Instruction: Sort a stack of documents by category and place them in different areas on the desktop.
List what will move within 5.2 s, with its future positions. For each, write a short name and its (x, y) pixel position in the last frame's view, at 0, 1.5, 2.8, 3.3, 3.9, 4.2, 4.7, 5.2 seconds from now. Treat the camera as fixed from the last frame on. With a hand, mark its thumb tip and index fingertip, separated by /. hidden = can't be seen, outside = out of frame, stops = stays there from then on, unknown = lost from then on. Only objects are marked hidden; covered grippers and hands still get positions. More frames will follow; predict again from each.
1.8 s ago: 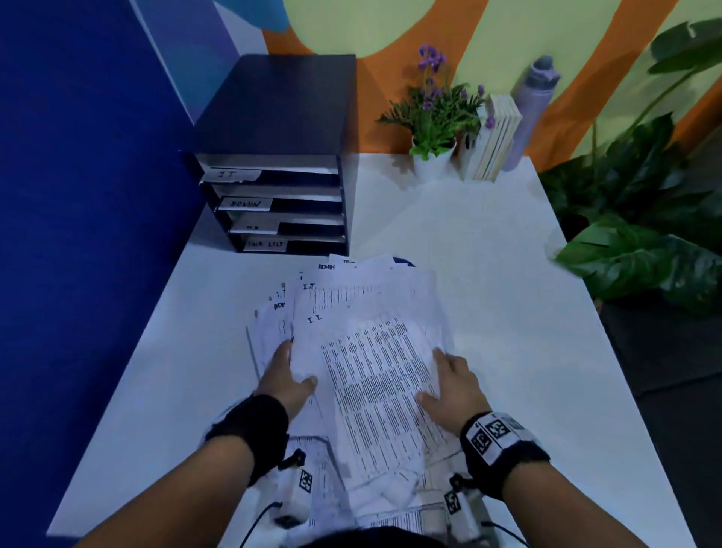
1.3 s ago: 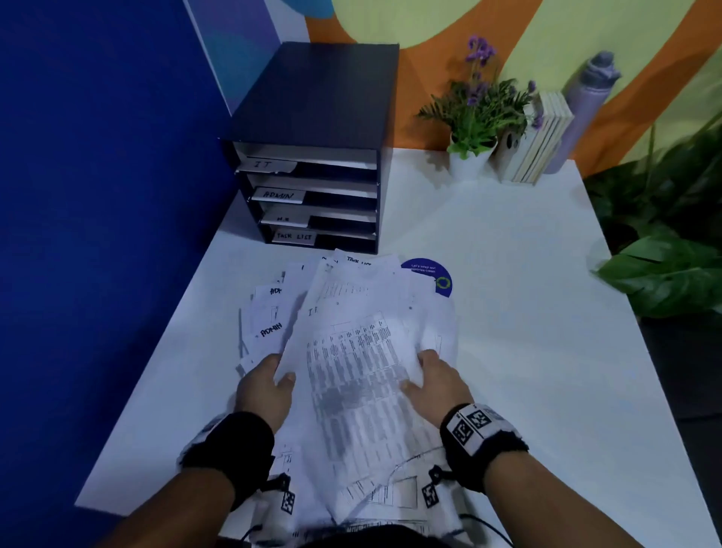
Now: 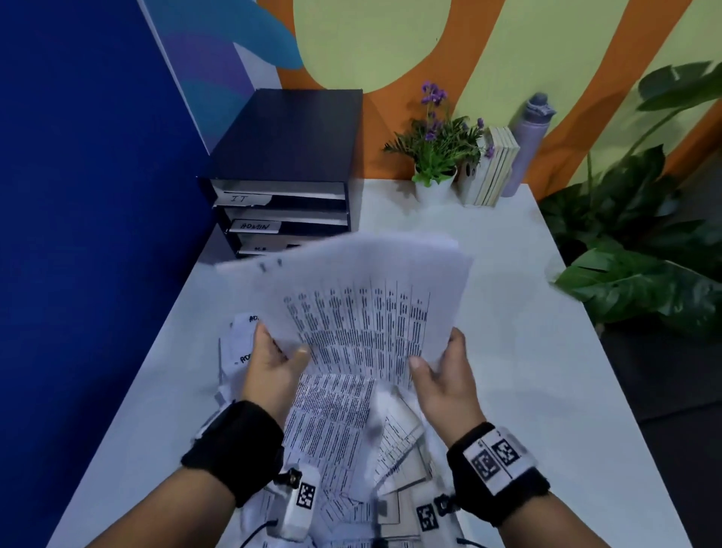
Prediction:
printed sheets labeled I.T.: (359, 311) (511, 287) stops
printed sheets labeled ADMIN: hidden (330, 400) (317, 403) (294, 439) (304, 387) (308, 421) (317, 401) (310, 396)
left hand: (306, 348)/(291, 330) (312, 413)/(283, 373) (271, 424)/(268, 423) (218, 407)/(218, 403) (208, 376)/(210, 364) (222, 351)/(228, 347) (246, 425)/(240, 399) (225, 388)/(229, 389)
right hand: (413, 359)/(424, 329) (501, 337)/(494, 311) (361, 388)/(377, 399) (345, 400)/(350, 403) (361, 378)/(359, 372) (363, 398)/(371, 364) (376, 383)/(382, 370) (368, 377)/(368, 352)

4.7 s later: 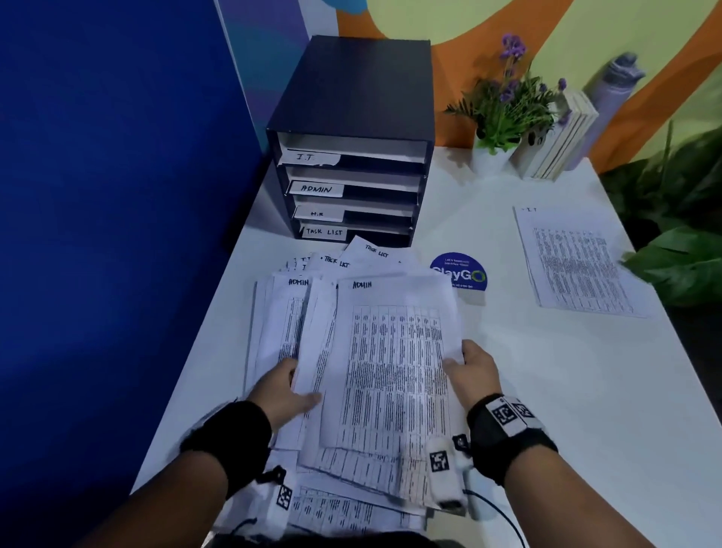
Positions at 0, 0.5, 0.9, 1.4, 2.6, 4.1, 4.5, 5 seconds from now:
printed sheets labeled ADMIN: (386, 373) (388, 367) (375, 336) (347, 331) (476, 259) stops
printed sheets labeled ADMIN: hidden hidden hidden hidden (330, 357) (347, 370) (372, 384) (370, 360)
left hand: (318, 393)/(306, 367) (297, 356)/(302, 357) (301, 327)/(300, 311) (310, 333)/(295, 306) (322, 368)/(309, 330) (270, 363)/(267, 366) (271, 382)/(251, 337) (283, 353)/(277, 339)
right hand: (447, 357)/(450, 345) (446, 351)/(449, 326) (435, 322)/(439, 297) (410, 363)/(416, 329) (526, 295)/(529, 281) (403, 342)/(409, 340) (429, 358)/(428, 359) (431, 342)/(430, 326)

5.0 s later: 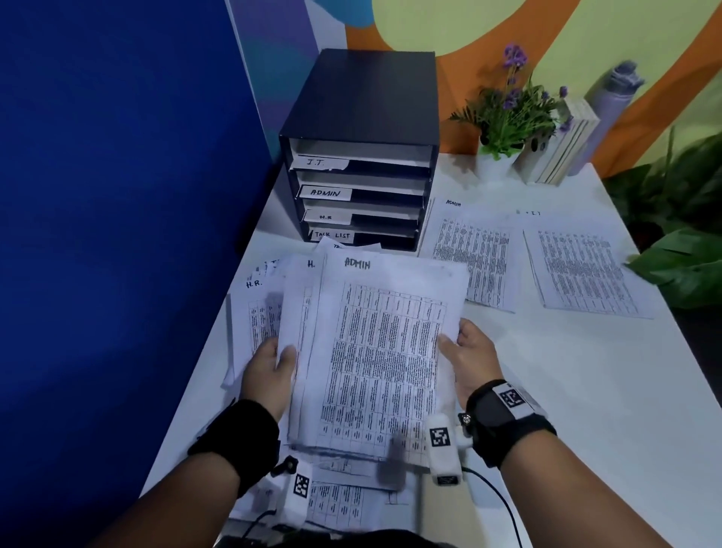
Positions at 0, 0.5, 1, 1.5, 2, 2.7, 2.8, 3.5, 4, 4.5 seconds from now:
printed sheets labeled ADMIN: (378, 356) (370, 275) (393, 245) (473, 249) (484, 244) (485, 249) stops
printed sheets labeled H.R.: hidden (335, 391) (335, 391) (335, 391) (335, 391) (374, 377) (384, 369) (396, 386) (380, 409) (399, 366)
left hand: (293, 348)/(288, 335) (317, 280)/(303, 264) (339, 298)/(334, 273) (350, 360)/(338, 321) (343, 362)/(333, 324) (304, 363)/(283, 338) (289, 369)/(242, 346) (335, 376)/(334, 363) (299, 402)/(276, 376) (311, 363)/(296, 341)
right hand: (437, 339)/(436, 324) (434, 290)/(449, 269) (474, 295)/(478, 276) (513, 287)/(526, 279) (485, 292)/(474, 279) (417, 350)/(430, 328) (430, 343)/(439, 328) (439, 356)/(443, 356) (430, 381)/(431, 366) (451, 368)/(460, 347)

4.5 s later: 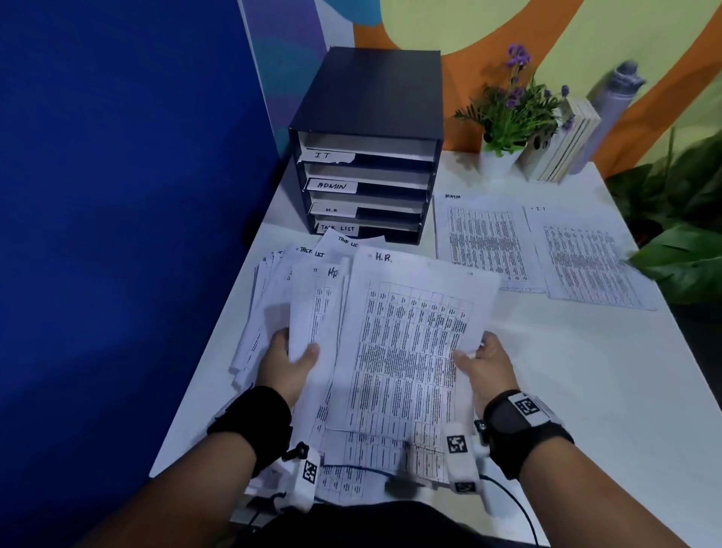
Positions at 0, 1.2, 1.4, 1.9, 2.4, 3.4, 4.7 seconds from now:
printed sheets labeled H.R.: (400, 356) (393, 365) (393, 375) (387, 363) (389, 262) (508, 362) (650, 400)
left hand: (317, 347)/(302, 326) (306, 355)/(300, 355) (301, 343)/(299, 320) (299, 327)/(302, 317) (326, 285)/(316, 248) (392, 344)/(388, 313) (314, 361)/(275, 324)
right hand: (451, 355)/(460, 335) (452, 356)/(456, 352) (447, 356)/(456, 352) (447, 353)/(452, 333) (449, 288)/(470, 238) (584, 370)/(573, 351) (452, 348)/(444, 339)

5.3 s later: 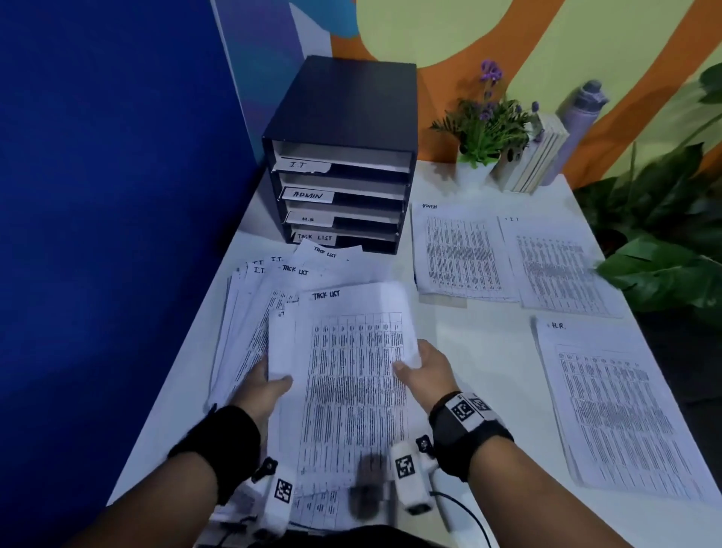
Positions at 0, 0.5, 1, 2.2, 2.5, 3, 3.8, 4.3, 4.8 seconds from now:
printed sheets labeled TASK LIST: (350, 390) (371, 375) (362, 382) (353, 380) (355, 370) (365, 379) (369, 345) (354, 275) (337, 283)
left hand: (290, 379)/(288, 353) (268, 350)/(262, 339) (307, 348)/(318, 344) (267, 371)/(267, 373) (289, 365)/(293, 356) (298, 398)/(268, 342) (270, 347)/(270, 366) (280, 287)/(280, 281) (287, 297)/(265, 259)
right hand: (395, 361)/(414, 340) (429, 350)/(440, 368) (411, 353)/(412, 342) (398, 345)/(397, 343) (400, 341)/(397, 331) (417, 346)/(418, 346) (421, 332)/(432, 306) (408, 274)/(423, 247) (391, 296)/(412, 253)

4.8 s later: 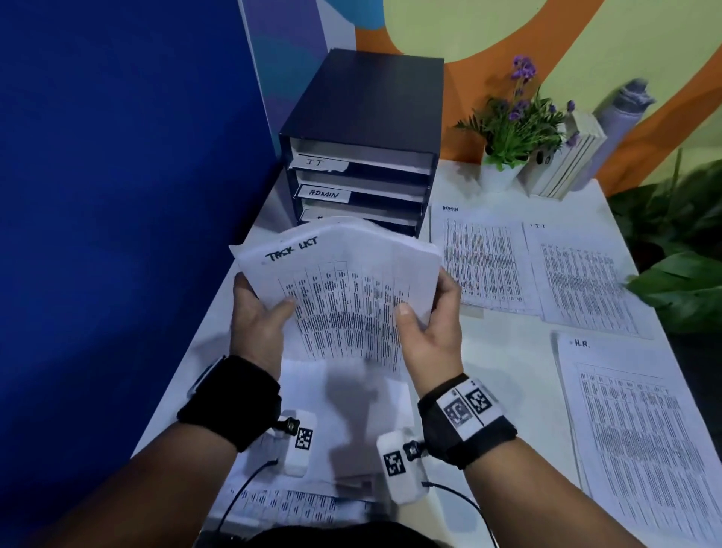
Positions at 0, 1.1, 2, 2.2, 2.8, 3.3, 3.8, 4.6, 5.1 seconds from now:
printed sheets labeled TASK LIST: (342, 299) (494, 406) (517, 398) stops
mostly blank sheets labeled I.T.: (338, 412) (338, 412) (348, 395) (359, 380) (372, 382) (386, 384) (390, 373) (465, 290) outside
left hand: (295, 302)/(273, 263) (310, 381)/(276, 339) (285, 370)/(260, 359) (273, 377)/(249, 337) (300, 364)/(281, 386) (297, 357)/(292, 351) (314, 343)/(306, 336) (359, 293)/(368, 296) (489, 282)/(487, 296)
right hand: (402, 308)/(427, 265) (540, 415)/(563, 366) (400, 359)/(416, 335) (412, 353)/(422, 341) (430, 359)/(428, 356) (441, 360)/(448, 366) (453, 356)/(460, 360) (464, 313)/(469, 301) (636, 296)/(652, 277)

